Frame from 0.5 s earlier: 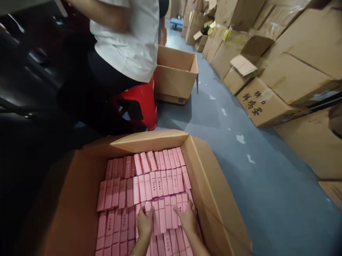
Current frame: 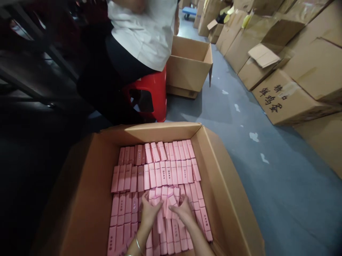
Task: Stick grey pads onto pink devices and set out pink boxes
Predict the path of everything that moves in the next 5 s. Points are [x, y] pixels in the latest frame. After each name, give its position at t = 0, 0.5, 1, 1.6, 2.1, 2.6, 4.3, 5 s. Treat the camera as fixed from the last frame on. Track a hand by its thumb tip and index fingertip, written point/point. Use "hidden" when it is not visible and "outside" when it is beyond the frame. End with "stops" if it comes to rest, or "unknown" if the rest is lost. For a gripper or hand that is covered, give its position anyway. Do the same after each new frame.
bunch of slim pink boxes: [165, 205] [162, 217] [166, 232] hidden hidden hidden hidden hidden
left hand: [160, 200]/[148, 193] [163, 205]/[162, 201] [169, 216]/[166, 202] unknown
right hand: [172, 203]/[177, 195] [166, 207]/[169, 196] [167, 221]/[171, 203] unknown

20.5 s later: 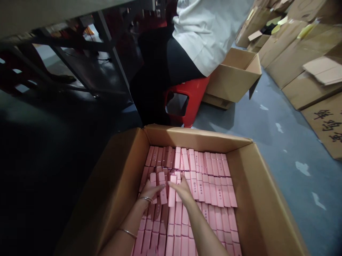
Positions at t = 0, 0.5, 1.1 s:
bunch of slim pink boxes: [165, 187] [172, 198] hidden
left hand: [163, 182]/[161, 177] [172, 193]/[166, 184] unknown
right hand: [173, 178]/[177, 173] [177, 189]/[177, 183] unknown

